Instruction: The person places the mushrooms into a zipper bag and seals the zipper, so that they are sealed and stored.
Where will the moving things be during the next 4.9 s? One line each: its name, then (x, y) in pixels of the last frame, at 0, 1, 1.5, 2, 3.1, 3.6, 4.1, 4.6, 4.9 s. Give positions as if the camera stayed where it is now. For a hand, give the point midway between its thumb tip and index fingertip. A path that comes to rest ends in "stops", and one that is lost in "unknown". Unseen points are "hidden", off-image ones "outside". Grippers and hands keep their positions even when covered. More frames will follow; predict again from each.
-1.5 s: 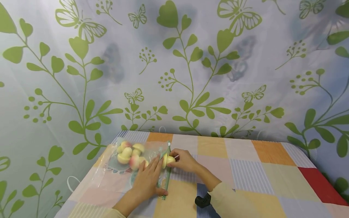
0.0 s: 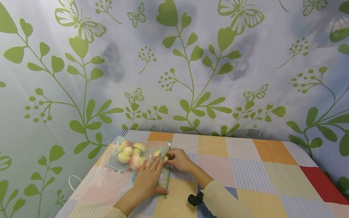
pale yellow mushroom: (160, 156) (152, 156) stops
left hand: (168, 176) (168, 176) (169, 176) (170, 177) (171, 180) (168, 168) (167, 150) (167, 134) (167, 134)
right hand: (166, 161) (166, 160) (171, 158) (174, 152) (170, 154) stops

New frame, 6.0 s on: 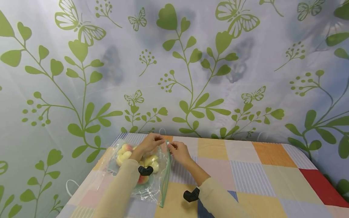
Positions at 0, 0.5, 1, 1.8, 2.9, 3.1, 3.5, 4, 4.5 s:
right hand: (170, 146) (170, 146) (170, 147) (170, 153) (170, 158) (170, 159) (170, 162) stops

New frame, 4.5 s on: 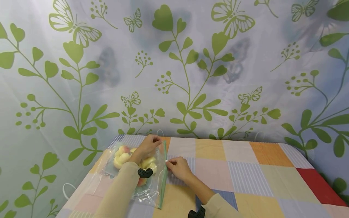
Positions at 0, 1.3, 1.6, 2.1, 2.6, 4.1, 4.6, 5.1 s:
right hand: (168, 165) (167, 168) (167, 170) (167, 172) (167, 174) (166, 184) (165, 186) (165, 188)

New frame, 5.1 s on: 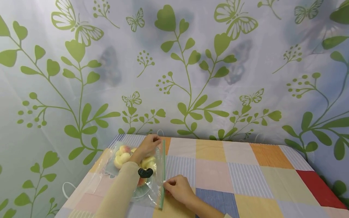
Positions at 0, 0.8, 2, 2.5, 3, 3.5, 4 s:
left hand: (163, 142) (163, 142) (163, 141) (164, 141) (166, 141) (169, 144) (173, 154)
right hand: (165, 188) (165, 194) (164, 201) (164, 204) (164, 206) (166, 209) (167, 201)

